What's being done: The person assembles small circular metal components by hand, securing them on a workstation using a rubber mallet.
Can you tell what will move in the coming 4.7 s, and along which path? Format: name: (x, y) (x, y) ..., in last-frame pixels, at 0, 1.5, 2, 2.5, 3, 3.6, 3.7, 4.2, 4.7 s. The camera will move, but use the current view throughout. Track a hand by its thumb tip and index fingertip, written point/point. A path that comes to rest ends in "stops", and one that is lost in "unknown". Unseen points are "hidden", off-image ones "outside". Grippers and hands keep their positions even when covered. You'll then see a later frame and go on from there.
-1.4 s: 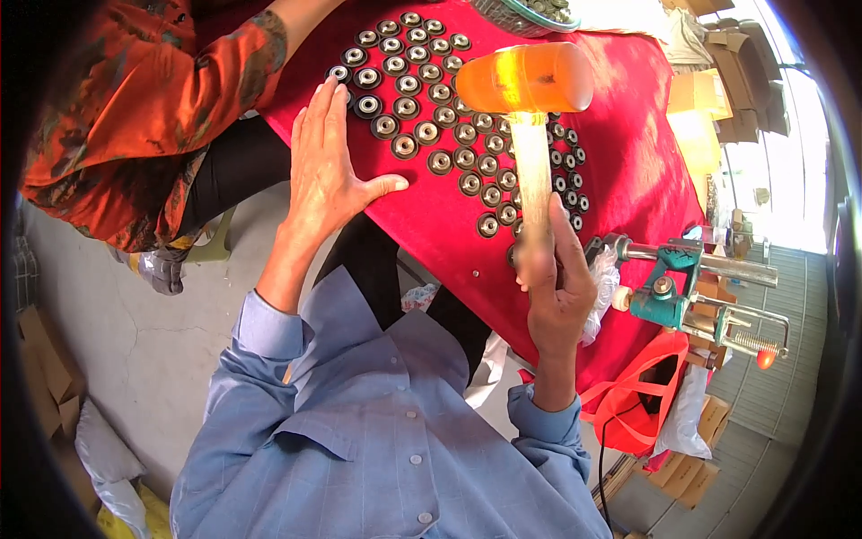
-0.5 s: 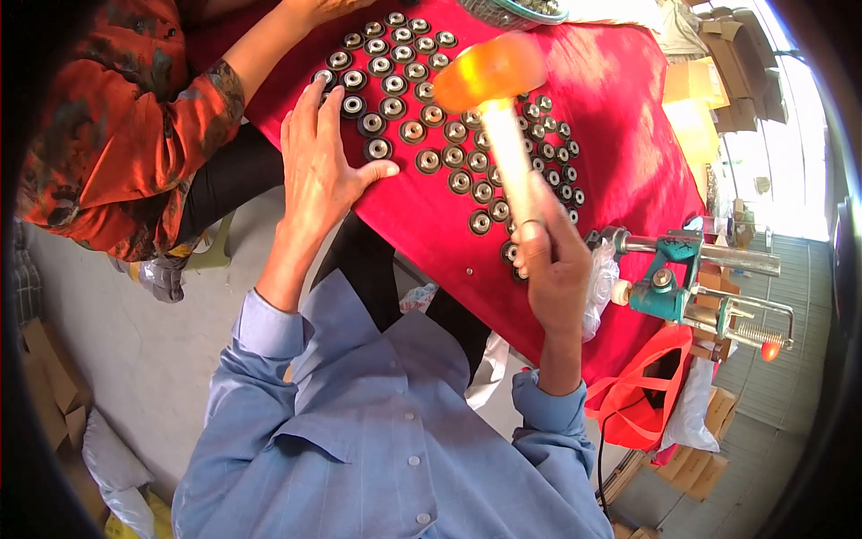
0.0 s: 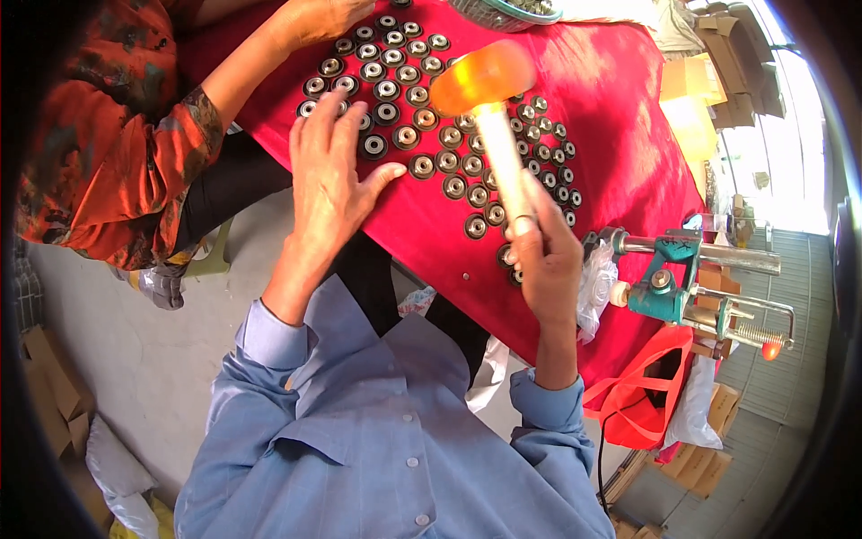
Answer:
orange rubber mallet with wooden handle: (490, 113) (505, 137) (502, 129) (523, 123) (548, 127) (487, 145) (506, 134) (528, 142) (500, 162)
right hand: (521, 219)/(528, 176) (530, 230)/(539, 193) (534, 222)/(538, 183) (534, 224)/(544, 184) (563, 239)/(574, 199) (523, 250)/(526, 209) (530, 251)/(536, 208) (545, 258)/(553, 218) (528, 273)/(532, 232)

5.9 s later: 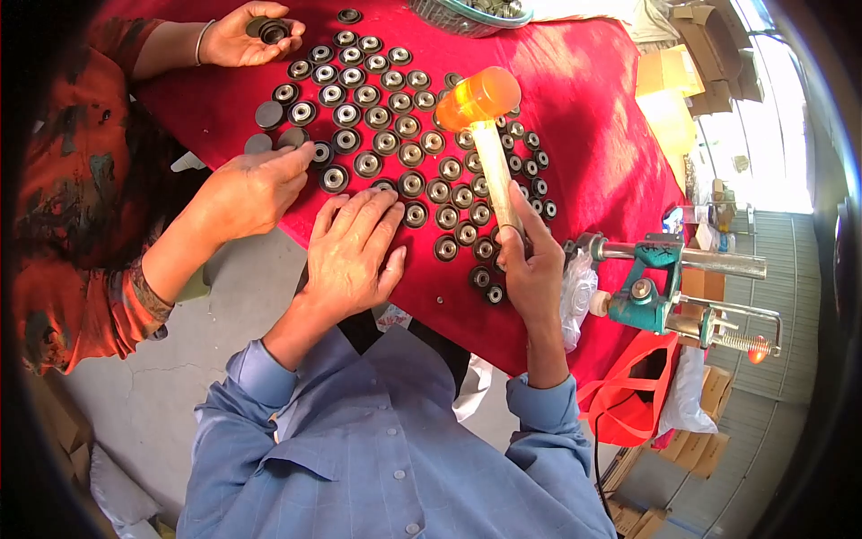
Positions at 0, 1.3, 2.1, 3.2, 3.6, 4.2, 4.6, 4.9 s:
orange rubber mallet with wooden handle: (485, 129) (556, 100) (530, 100) (539, 99) (531, 124) (527, 115) (521, 144) (563, 126)
right hand: (505, 222)/(517, 179) (554, 214)/(572, 170) (547, 185)/(557, 149) (546, 193)/(554, 156) (545, 208)/(554, 172) (542, 218)/(550, 177) (536, 233)/(544, 195) (562, 231)/(576, 192)

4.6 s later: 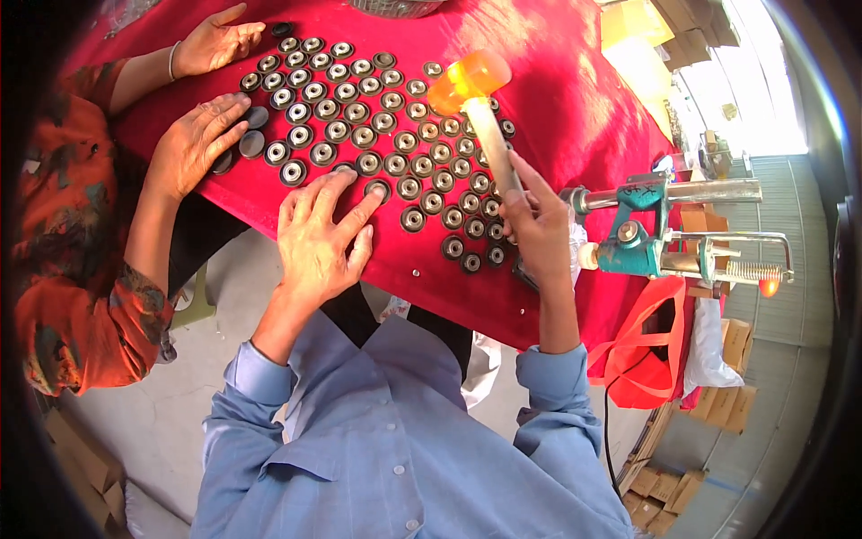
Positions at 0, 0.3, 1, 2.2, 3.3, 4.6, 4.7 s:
orange rubber mallet with wooden handle: (477, 108) (513, 80) (497, 106) (464, 124) (423, 183) (556, 256) (550, 263)
right hand: (509, 194)/(511, 155) (532, 186)/(540, 145) (520, 188)/(526, 151) (503, 227)/(504, 186) (480, 282)/(481, 238) (548, 338)/(564, 298) (545, 341)/(562, 301)

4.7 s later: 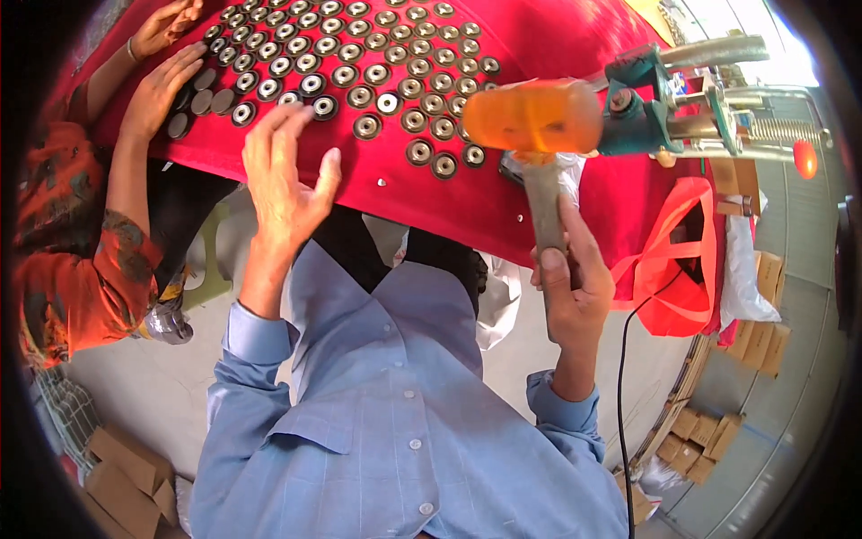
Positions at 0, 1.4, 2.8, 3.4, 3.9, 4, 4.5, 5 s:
orange rubber mallet with wooden handle: (537, 154) (559, 157) (457, 169) (466, 134) (549, 117) (549, 104) (478, 73) (431, 98)
left hand: (334, 152)/(317, 109) (417, 184)/(424, 152) (408, 177)/(384, 158) (386, 172)/(377, 158) (399, 176)/(402, 151) (411, 180)/(417, 153) (412, 183)/(421, 158) (411, 184)/(423, 159)
right hand: (547, 248)/(561, 199) (553, 245)/(571, 201) (494, 252)/(495, 198) (505, 228)/(505, 173) (548, 224)/(561, 176) (546, 209)/(558, 161) (500, 171)/(504, 122) (476, 178)/(473, 131)

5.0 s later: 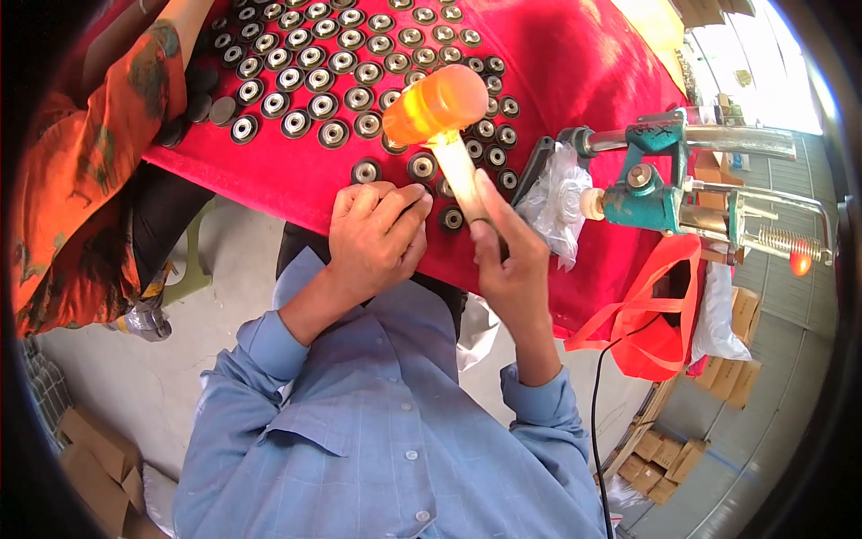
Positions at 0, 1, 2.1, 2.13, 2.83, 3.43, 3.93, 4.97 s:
orange rubber mallet with wooden handle: (446, 137) (497, 127) (441, 113) (443, 113) (524, 107) (453, 83) (504, 51) (543, 91)
left hand: (413, 222)/(429, 200) (372, 200)/(383, 172) (393, 200)/(400, 143) (393, 199)/(400, 142) (387, 196)/(392, 146) (399, 207)/(396, 148) (397, 206)/(398, 147) (392, 201)/(397, 145)
right hand: (480, 227)/(485, 180) (506, 244)/(525, 187) (483, 210)/(483, 163) (485, 211)/(486, 163) (530, 239)/(540, 186) (488, 184)/(496, 131) (525, 190)/(536, 138) (537, 224)/(552, 174)

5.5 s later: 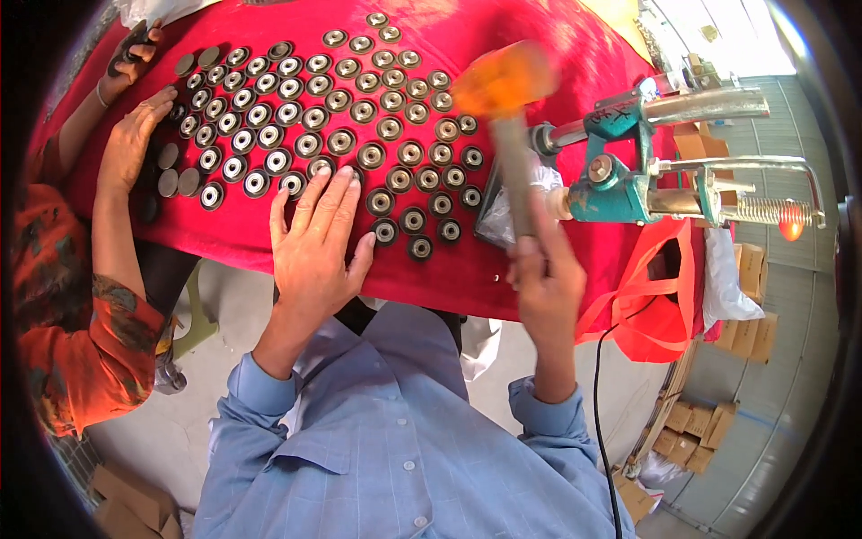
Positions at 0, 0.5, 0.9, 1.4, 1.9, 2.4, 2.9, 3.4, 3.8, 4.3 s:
orange rubber mallet with wooden handle: (508, 115) (502, 126) (530, 88) (526, 55) (487, 55) (489, 27) (465, 29) (416, 39) outside (398, 5)
right hand: (524, 240)/(534, 191) (526, 234)/(537, 190) (528, 220)/(540, 171) (526, 180)/(539, 132) (508, 184)/(514, 135) (502, 150)/(513, 101) (487, 159)/(492, 110) (465, 135)/(468, 92) (469, 86)/(478, 47) (448, 73)/(446, 40)

